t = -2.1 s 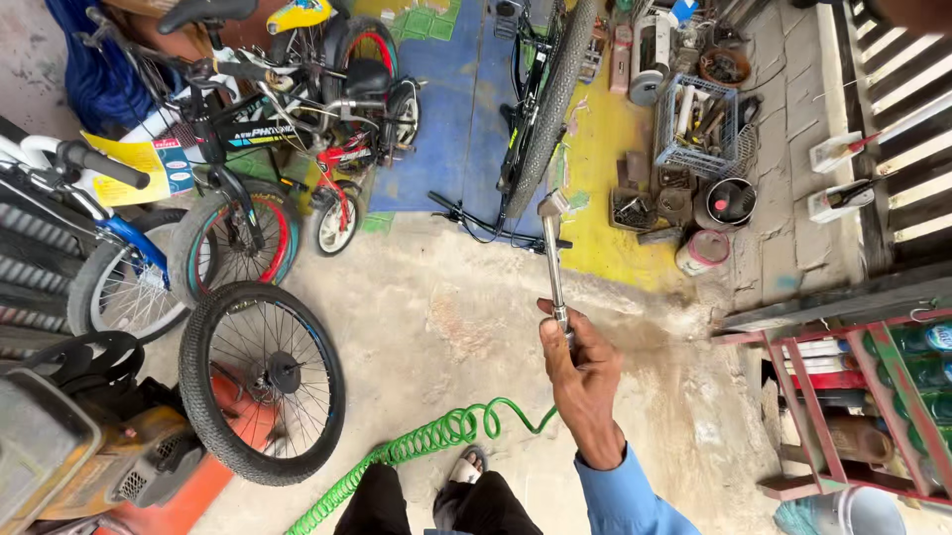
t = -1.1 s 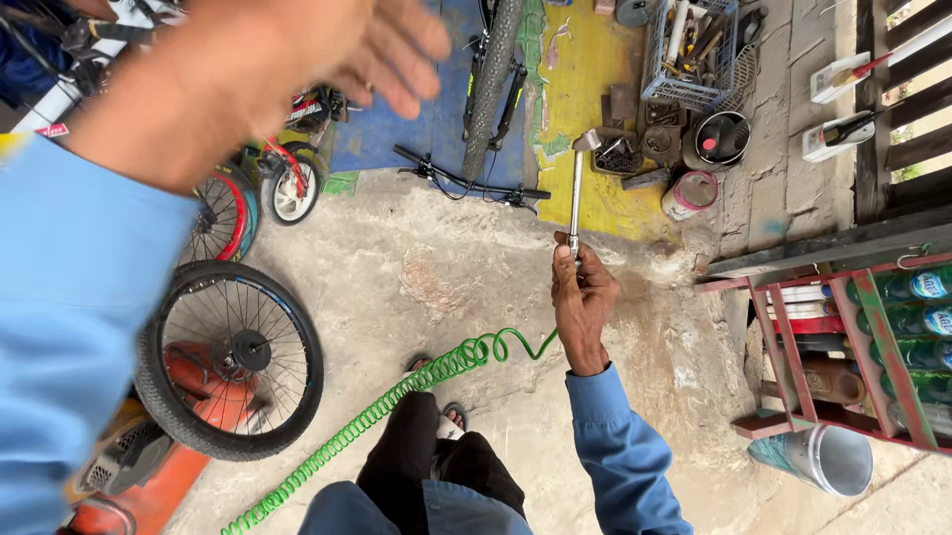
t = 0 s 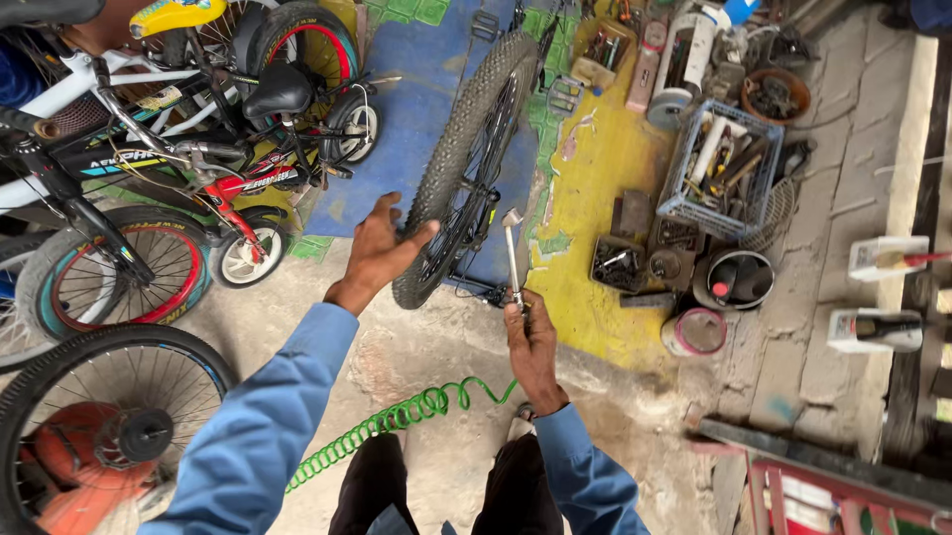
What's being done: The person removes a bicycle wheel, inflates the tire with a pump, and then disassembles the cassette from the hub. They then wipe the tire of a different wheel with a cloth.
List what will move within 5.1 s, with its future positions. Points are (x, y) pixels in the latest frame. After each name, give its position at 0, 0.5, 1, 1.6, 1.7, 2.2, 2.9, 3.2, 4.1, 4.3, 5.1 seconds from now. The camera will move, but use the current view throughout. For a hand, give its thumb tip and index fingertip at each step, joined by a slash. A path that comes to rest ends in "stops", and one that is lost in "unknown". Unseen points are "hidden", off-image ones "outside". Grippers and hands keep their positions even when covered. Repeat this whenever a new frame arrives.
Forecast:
metal tire inflator chuck: (512, 262) (492, 251) (453, 271) (438, 250) (434, 245) (441, 240) (439, 248) (441, 241) (440, 238) (440, 236) (451, 252)
green coiled air hose: (390, 419) (459, 367) (441, 360) (436, 357) (434, 357) (369, 403) (372, 396) (364, 396) (403, 348) (407, 344) (414, 352)
mountain bike front wheel with knobby tire: (466, 166) (460, 168) (446, 179) (441, 171) (438, 164) (443, 171) (443, 174) (441, 176) (440, 177) (442, 175) (443, 186)
left hand: (435, 226)/(392, 192) (430, 251)/(408, 233) (423, 289)/(403, 273) (435, 302)/(425, 283) (436, 302)/(421, 275) (437, 300)/(418, 272) (436, 295)/(419, 268) (434, 298)/(414, 267) (397, 269)/(401, 253) (412, 261)/(415, 253) (389, 287)/(393, 283)
right hand: (509, 306)/(507, 297) (508, 281)/(497, 275) (480, 283)/(472, 280) (439, 274)/(436, 264) (431, 270)/(429, 261) (428, 269)/(426, 265) (430, 269)/(423, 263) (430, 267)/(422, 255) (428, 262)/(423, 257) (428, 262)/(422, 253) (469, 270)/(471, 263)

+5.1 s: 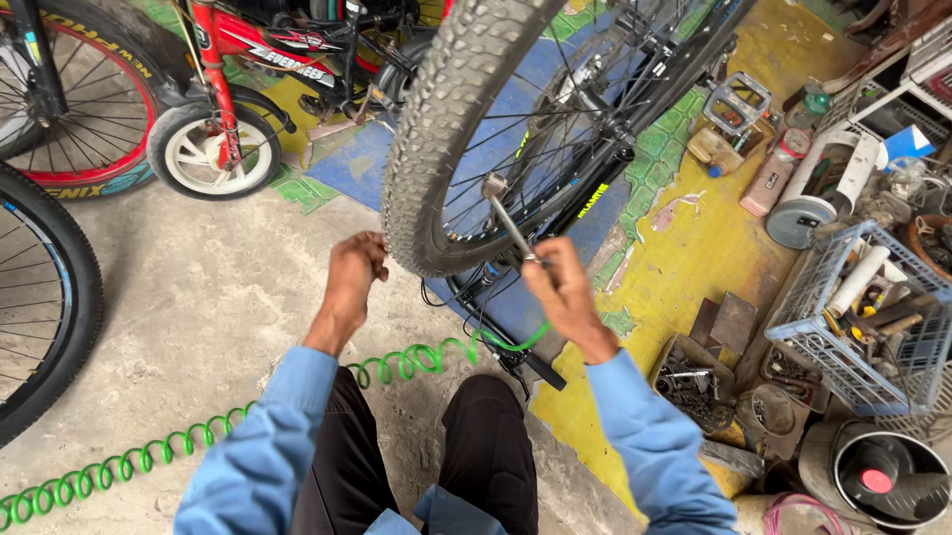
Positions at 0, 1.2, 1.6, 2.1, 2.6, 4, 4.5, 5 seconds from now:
metal tire inflator chuck: (510, 224) (508, 215) (510, 221) (503, 219) (505, 220) (506, 225) (503, 222) (530, 226)
green coiled air hose: (372, 370) (387, 375) (414, 364) (287, 376) (285, 383) (285, 381) (277, 386) (378, 360)
mountain bike front wheel with knobby tire: (550, 101) (561, 79) (572, 76) (566, 74) (567, 79) stops
left hand: (383, 247)/(392, 245) (447, 261)/(423, 220) (448, 266)/(433, 236) (445, 261)/(425, 232) (449, 263)/(429, 233) (448, 264)/(433, 234) (447, 262)/(428, 229) (445, 269)/(432, 238)
right hand: (529, 267)/(534, 259) (551, 212)/(551, 205) (547, 214)/(546, 206) (541, 213)/(536, 207) (545, 215)/(540, 207) (545, 217)/(538, 208) (542, 218)/(536, 207) (566, 231)/(563, 220)

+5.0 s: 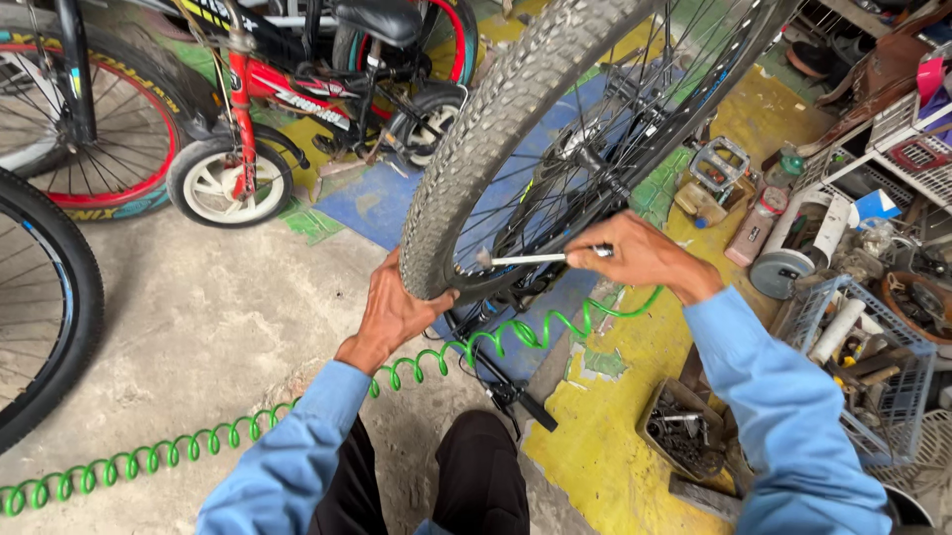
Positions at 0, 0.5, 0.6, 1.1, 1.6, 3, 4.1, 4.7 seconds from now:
metal tire inflator chuck: (535, 259) (539, 134) (563, 161) (562, 187) (520, 253) (513, 253) (427, 351) (409, 337)
green coiled air hose: (387, 379) (350, 374) (342, 396) (358, 421) (270, 414) (272, 399) (220, 451) (218, 466)
left hand: (454, 295)/(443, 265) (398, 240)/(410, 221) (389, 215)/(417, 211) (401, 210)/(432, 211) (450, 297)/(417, 264) (451, 298)/(431, 255) (400, 332)/(455, 337) (422, 336)/(447, 334)
right hand: (569, 264)/(565, 254) (612, 203)/(614, 164) (605, 210)/(605, 167) (602, 246)/(600, 223) (560, 257)/(559, 248) (549, 251)/(548, 245) (453, 364)/(459, 328) (444, 395)/(457, 337)

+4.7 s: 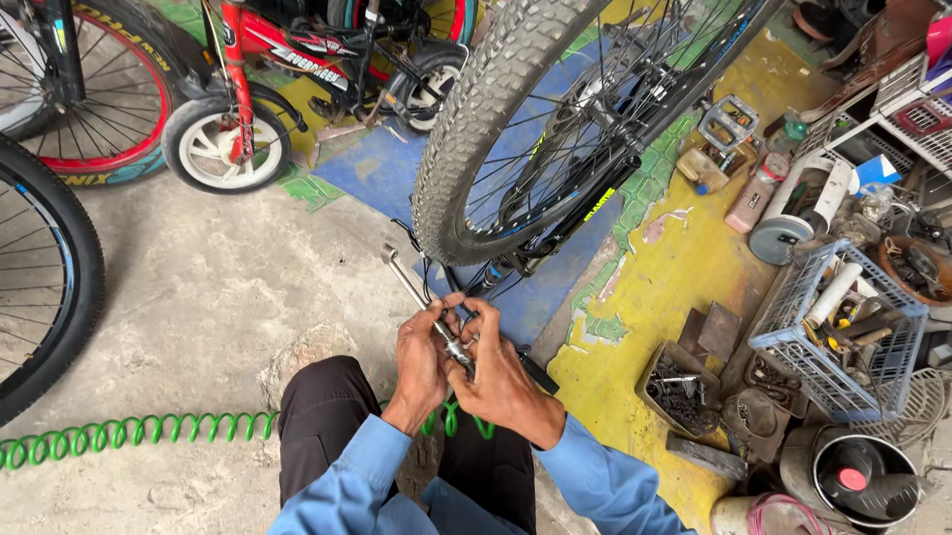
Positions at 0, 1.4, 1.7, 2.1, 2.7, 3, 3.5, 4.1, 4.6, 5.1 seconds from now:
metal tire inflator chuck: (421, 302) (362, 243) (379, 235) (392, 239) (397, 237) (396, 235) (396, 238) (398, 234) (398, 234) (390, 234)
green coiled air hose: (238, 427) (236, 410) (235, 409) (248, 407) (260, 399) (257, 398) (255, 401) (256, 400) (248, 403) (249, 395)
left hand: (433, 301)/(458, 300) (383, 257)/(399, 270) (412, 248)/(410, 233) (439, 251)/(416, 224) (438, 249)/(412, 222) (439, 250)/(411, 224) (438, 250)/(411, 224) (439, 248)/(413, 223) (438, 251)/(413, 225) (422, 252)/(410, 238)
right hand: (458, 357)/(471, 300) (474, 228)/(473, 226) (473, 227)/(474, 229) (473, 225)/(472, 228) (472, 223)/(468, 224) (471, 217)/(473, 222) (473, 218)/(472, 221) (468, 213)/(474, 226) (471, 217)/(472, 219) (495, 219)/(487, 225)

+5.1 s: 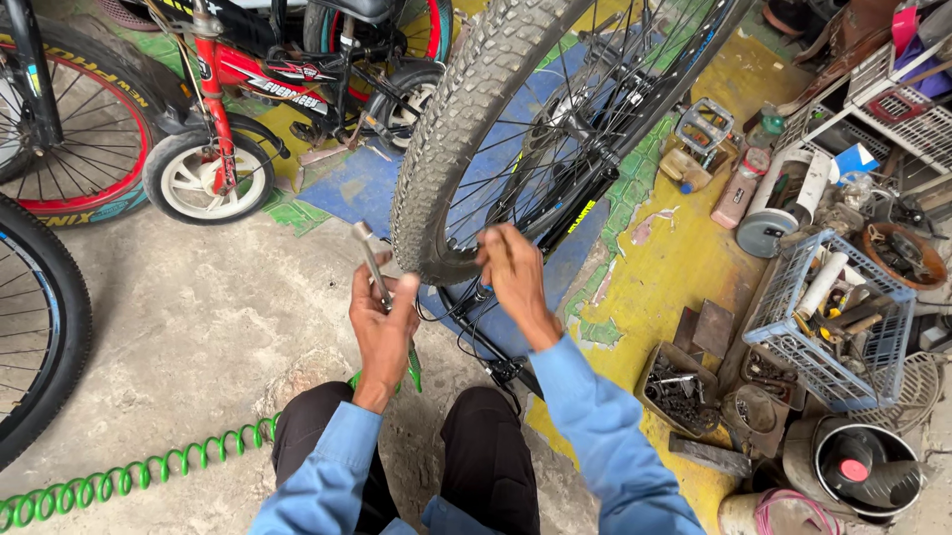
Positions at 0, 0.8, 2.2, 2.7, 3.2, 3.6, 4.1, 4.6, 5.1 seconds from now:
metal tire inflator chuck: (373, 266) (466, 265) (491, 249) (485, 243) (501, 242) (495, 244) (499, 248) (487, 245) (484, 236)
green coiled air hose: (238, 440) (360, 380) (360, 372) (361, 366) (359, 366) (366, 361) stops
mountain bike front wheel with knobby tire: (553, 114) (549, 127) stops
left hand: (406, 282)/(395, 268) (392, 217)/(418, 208) (391, 223)/(417, 220) (393, 225)/(420, 225) (390, 227)/(418, 226) (389, 228)/(412, 227) (389, 227)/(407, 221) (378, 219)/(408, 210) (387, 230)/(409, 223)
right hand: (478, 243)/(471, 249) (437, 290)/(459, 249) (444, 274)/(449, 246) (444, 275)/(455, 246) (448, 274)/(457, 244) (442, 281)/(451, 251) stops

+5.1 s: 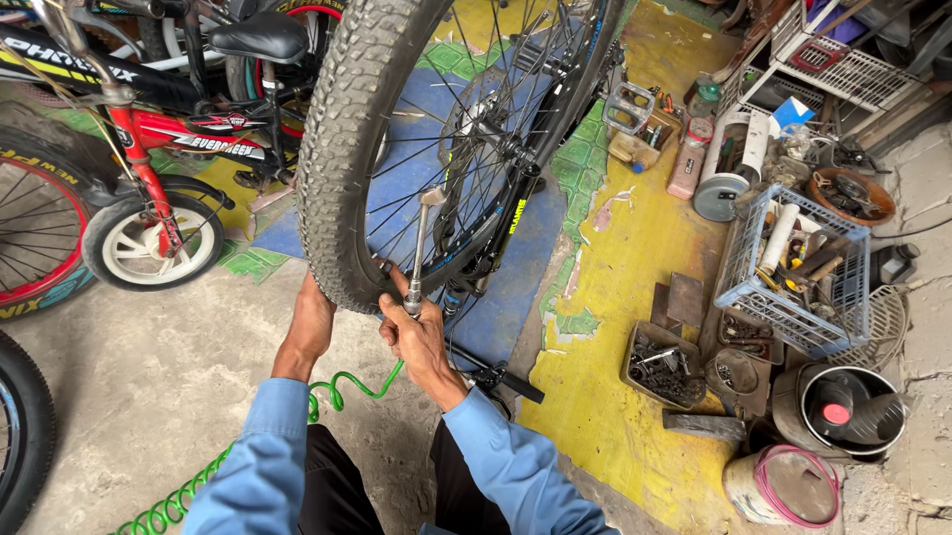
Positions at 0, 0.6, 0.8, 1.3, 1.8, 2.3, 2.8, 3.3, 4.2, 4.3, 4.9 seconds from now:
metal tire inflator chuck: (419, 248) (451, 255) (484, 270) (242, 291) hidden hidden hidden hidden hidden hidden hidden
green coiled air hose: (320, 397) (187, 494) (172, 507) outside hidden hidden hidden hidden hidden hidden hidden
left hand: (323, 259)/(347, 248) (312, 251)/(344, 240) (319, 289)/(321, 283) (149, 416)/(150, 366) unknown
right hand: (386, 300)/(394, 270) (408, 301)/(402, 285) (421, 307)/(404, 299) (268, 393)/(270, 397) unknown

